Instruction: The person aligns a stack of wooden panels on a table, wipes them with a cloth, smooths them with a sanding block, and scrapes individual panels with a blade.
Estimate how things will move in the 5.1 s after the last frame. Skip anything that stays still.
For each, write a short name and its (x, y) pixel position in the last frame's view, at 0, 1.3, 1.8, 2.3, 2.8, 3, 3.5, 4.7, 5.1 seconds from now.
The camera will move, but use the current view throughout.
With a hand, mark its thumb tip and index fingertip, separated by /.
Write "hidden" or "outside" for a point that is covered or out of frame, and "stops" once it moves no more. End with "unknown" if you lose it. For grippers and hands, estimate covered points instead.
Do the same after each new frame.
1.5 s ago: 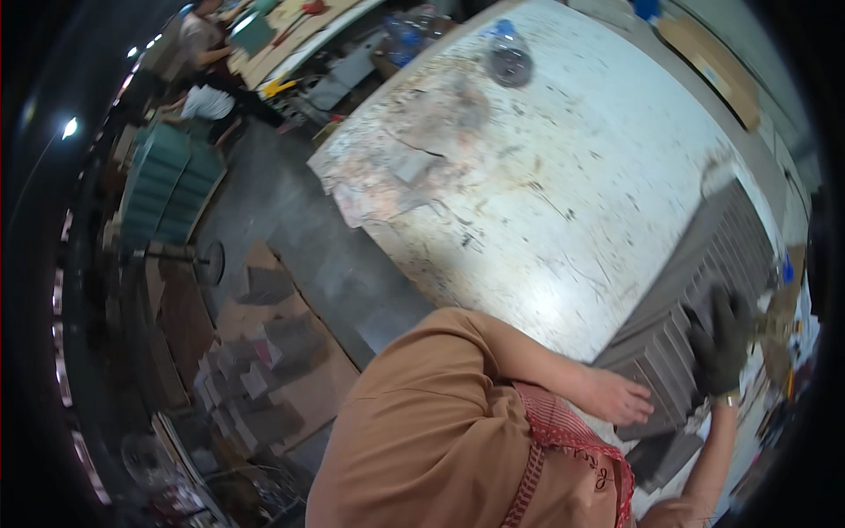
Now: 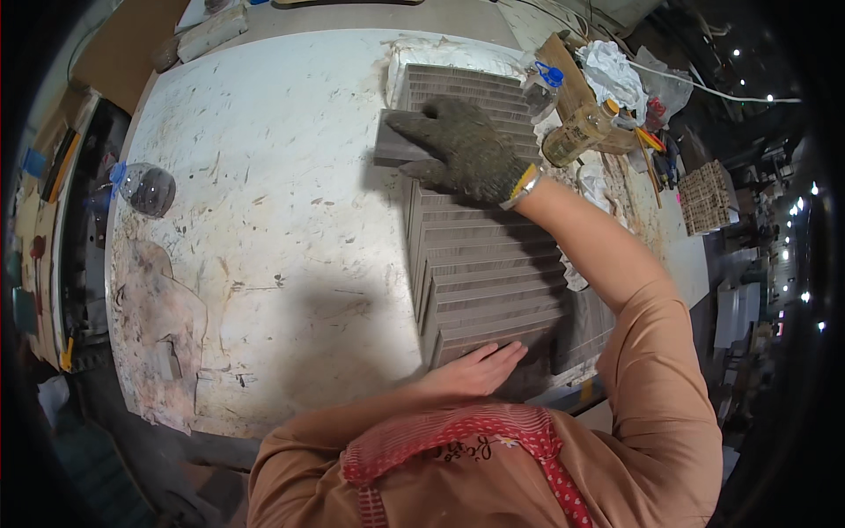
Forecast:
dark gray sanding block: (401, 139) (463, 61) (500, 61) (507, 74) (624, 215) (610, 173) (611, 211) stops
large stack of wooden panels: (482, 238) (477, 214) (474, 215) (467, 211) (456, 206) (442, 207) (429, 212) (486, 232) (486, 232)
white cloth: (594, 187) (594, 187) (594, 187) (594, 187) (594, 187) (594, 187) (625, 239) (565, 265) (470, 192)
left hand: (496, 370)/(511, 352) (496, 370)/(510, 353) (500, 369)/(512, 351) (496, 370)/(508, 353) (487, 368)/(503, 352) (482, 360)/(500, 348) (473, 360)/(494, 345) (556, 240)/(550, 229) (418, 242)/(420, 198)
right hand: (422, 167)/(417, 112) (459, 80)/(465, 62) (481, 70)/(490, 61) (506, 84)/(519, 76) (621, 220)/(627, 209) (611, 187)/(613, 174) (592, 211)/(602, 198) (554, 297)/(532, 249) (492, 291)/(520, 241)

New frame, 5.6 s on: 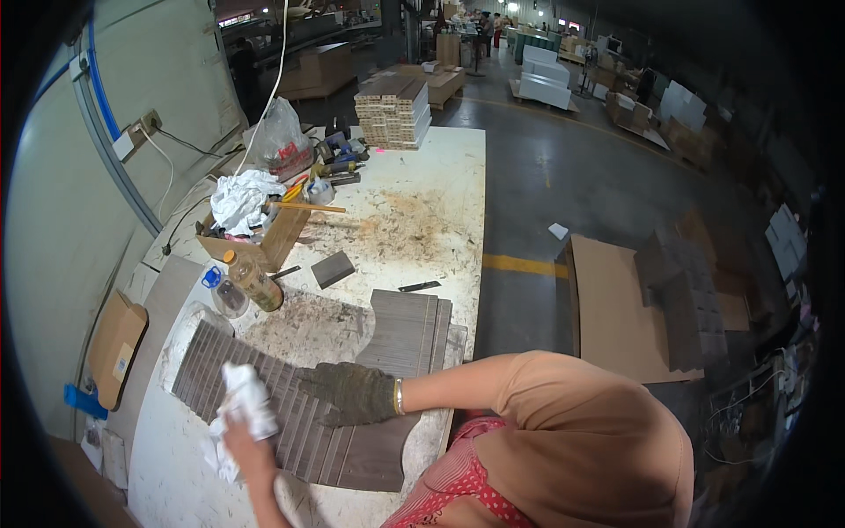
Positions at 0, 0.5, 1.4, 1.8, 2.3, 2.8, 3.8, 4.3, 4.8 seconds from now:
white cloth: (242, 412) (235, 409) (201, 373) (167, 336) (188, 346) (190, 335) (412, 237) (413, 305) (407, 235)
left hand: (254, 429)/(241, 407) (249, 429)/(242, 397) (224, 365)/(219, 339) (177, 372)/(169, 354) (208, 386)/(175, 359) (197, 392)/(180, 381) (397, 418)/(377, 391) (399, 365)/(382, 337) (395, 370)/(378, 340)
right hand: (326, 417)/(303, 376) (299, 373)/(281, 345) (247, 387)/(232, 351) (254, 385)/(240, 349) (203, 372)/(189, 352) (209, 347)/(208, 331) (413, 261)/(405, 251) (436, 305)/(422, 297) (422, 244)/(408, 215)

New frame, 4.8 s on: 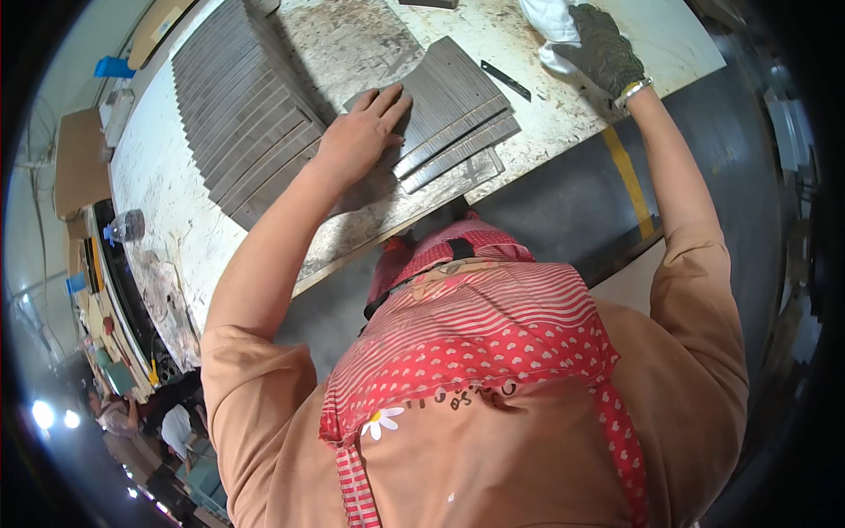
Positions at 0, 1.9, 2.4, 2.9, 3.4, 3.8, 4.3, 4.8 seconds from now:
white cloth: (551, 26) (563, 6) stops
clear bottle with blue cap: outside outside outside outside outside outside outside (328, 1)
left hand: (395, 137)/(405, 93) (411, 193)/(405, 157) (366, 155)/(343, 116) outside outside outside outside outside
right hand: (556, 49)/(569, 9) (512, 117)/(511, 102) (542, 112)/(541, 94) outside outside outside outside outside

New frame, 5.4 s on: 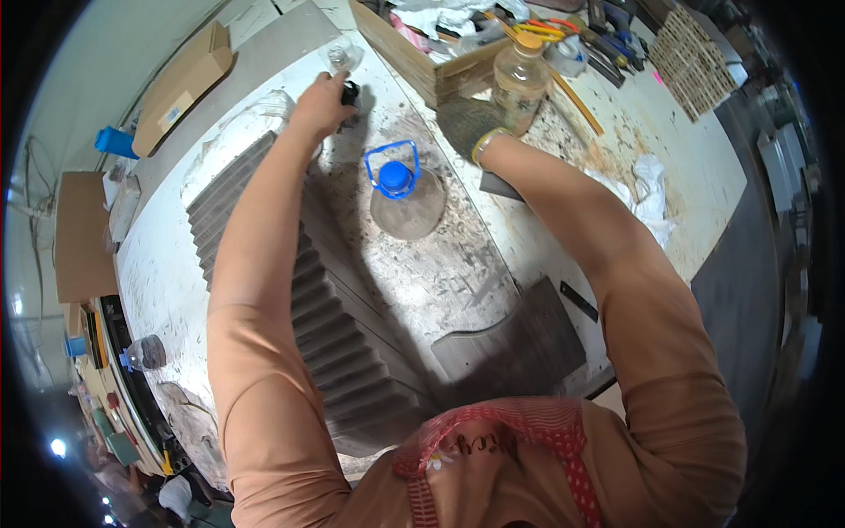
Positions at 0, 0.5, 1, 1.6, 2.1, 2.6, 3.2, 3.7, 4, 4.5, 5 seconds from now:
small dark-stained cup: (347, 103) (294, 114) (303, 170) (446, 247) (446, 255) stops
silver blade: hidden hidden hidden (535, 170) (626, 284) (587, 377) (552, 368) (561, 384) stops
black blade: (578, 301) (578, 301) (578, 301) (578, 301) (578, 301) (578, 301) (564, 281) (594, 320) (595, 326) (609, 331) (613, 337)
left hand: (350, 108)/(345, 69) (294, 119)/(282, 68) (292, 184)/(278, 120) (438, 266)/(462, 191) (434, 266)/(462, 216) (575, 395)/(568, 381) (549, 388)/(549, 391) (554, 396)/(551, 403) stops
right hand: (446, 117)/(448, 118) (447, 132)/(445, 127) (433, 120)/(433, 114) (545, 195)/(537, 168) (633, 286)/(620, 279) (598, 384)/(583, 384) (580, 289)/(581, 285) (612, 329)/(609, 315) (616, 332)/(608, 319) (598, 352)/(601, 332) (598, 351)/(606, 332)

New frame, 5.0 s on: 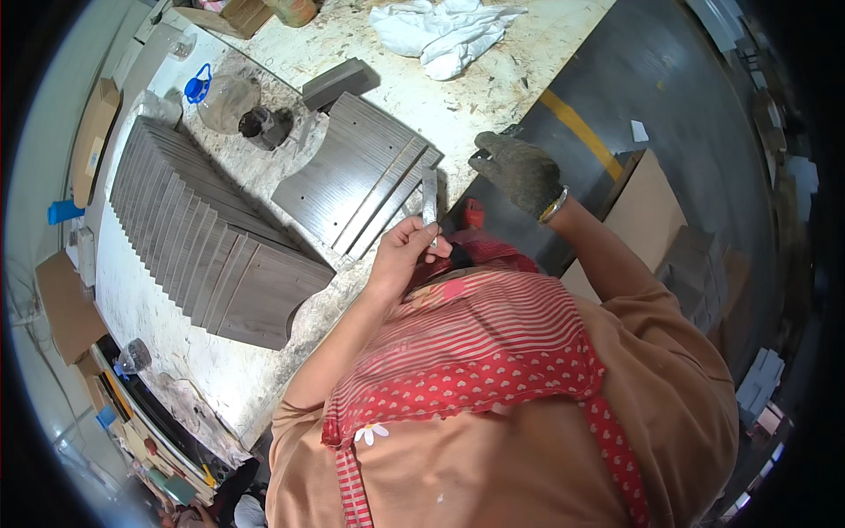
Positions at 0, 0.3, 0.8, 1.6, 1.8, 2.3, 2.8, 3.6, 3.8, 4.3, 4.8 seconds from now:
silver blade: (429, 201) (433, 198) (466, 186) (474, 176) (476, 175) (479, 180) (480, 176) (473, 184) (470, 184) (469, 181) (476, 183)
black blade: (496, 143) (492, 149) (506, 148) (478, 179) (479, 177) (474, 159) (489, 172) (484, 178) (489, 171) (503, 151) (485, 178)
left hand: (432, 221)/(436, 232) (434, 218)/(438, 229) (467, 203)/(472, 209) (476, 187)/(484, 189) (480, 185)/(489, 188) (484, 185)/(493, 191) (485, 184)/(491, 184) (460, 182)/(486, 192) (457, 188)/(486, 195) (467, 186)/(469, 194) (477, 187)/(475, 202)
right hand: (477, 158)/(482, 139) (486, 147)/(491, 137) (516, 164)/(514, 130) (490, 199)/(496, 184) (493, 193)/(489, 185) (487, 162)/(490, 185) (496, 159)/(493, 189) (494, 176)/(498, 166) (491, 177)/(491, 169) (505, 179)/(518, 158) (502, 183)/(499, 171)

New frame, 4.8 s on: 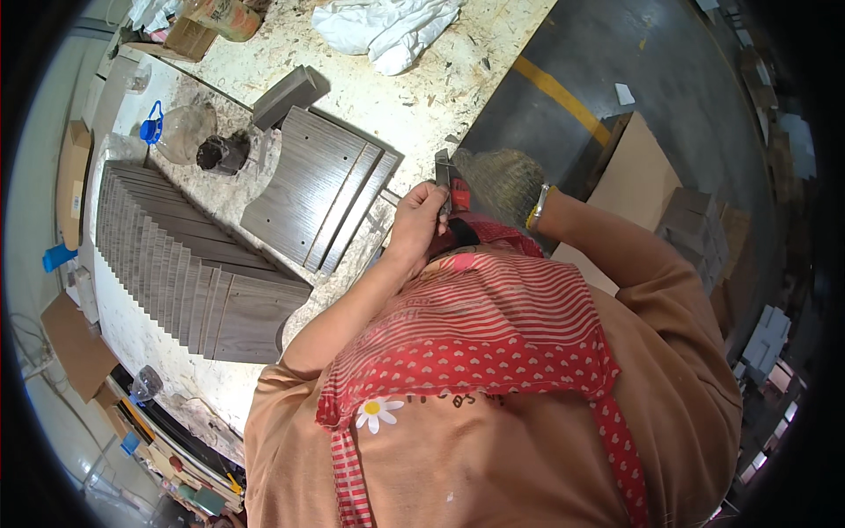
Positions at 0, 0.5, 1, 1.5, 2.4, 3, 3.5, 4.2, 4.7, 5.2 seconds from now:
silver blade: (442, 178) (444, 182) (443, 182) (430, 184) (433, 174) (433, 177) (382, 192) (300, 217) (284, 173) (260, 163)
black blade: (453, 170) (456, 173) (457, 171) (452, 164) (447, 186) (448, 184) (455, 124) (297, 14) stops
left hand: (444, 182)/(443, 198) (447, 180)/(445, 195) (446, 182)/(443, 197) (432, 188)/(435, 203) (436, 182)/(438, 195) (437, 182)/(435, 196) (377, 205)/(384, 218) (306, 233)/(317, 238) (290, 186)/(308, 184) (266, 161)/(268, 159)
right hand: (470, 174)/(467, 161) (461, 154)/(467, 151) (476, 165)/(473, 155) (469, 171)/(466, 152) (454, 196)/(455, 162) (464, 164)/(459, 156) (469, 140)/(471, 133) (306, 19)/(297, 3) (345, 20)/(327, 2) (345, 43)/(345, 61)

